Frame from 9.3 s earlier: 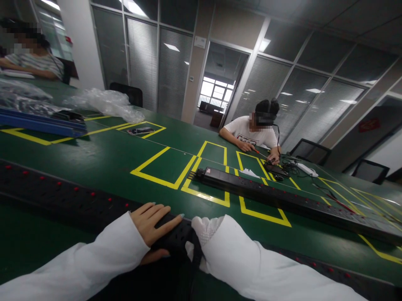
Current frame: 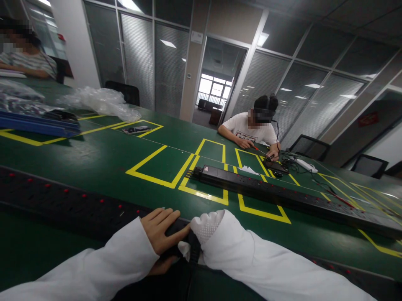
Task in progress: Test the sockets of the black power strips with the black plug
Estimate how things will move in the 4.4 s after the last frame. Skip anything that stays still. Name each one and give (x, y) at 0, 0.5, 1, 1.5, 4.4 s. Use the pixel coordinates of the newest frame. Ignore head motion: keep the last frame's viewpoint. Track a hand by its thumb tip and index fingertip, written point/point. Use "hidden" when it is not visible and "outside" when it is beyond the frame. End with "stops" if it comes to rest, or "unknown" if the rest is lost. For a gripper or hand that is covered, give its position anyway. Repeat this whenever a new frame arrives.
black plug with cord: (194, 245) (194, 245) (201, 243) (219, 242) (184, 241)
left hand: (169, 254)/(191, 225) (169, 253)/(192, 224) (169, 253)/(191, 224) (168, 252)/(192, 223) (155, 246)/(182, 222)
right hand: (189, 239)/(194, 225) (188, 240)/(193, 227) (188, 240)/(194, 230) (198, 240)/(208, 236) (171, 242)/(182, 227)

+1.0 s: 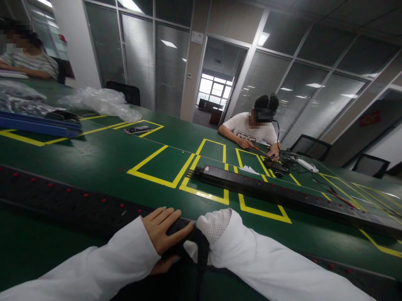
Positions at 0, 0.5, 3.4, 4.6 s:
black plug with cord: (202, 242) (220, 241) (185, 240) (188, 239)
left hand: (170, 253)/(192, 224) (169, 252)/(193, 223) (156, 246)/(183, 222) (158, 249)/(185, 223)
right hand: (189, 240)/(195, 229) (199, 240)/(209, 236) (172, 241)/(183, 227) (183, 230)/(190, 225)

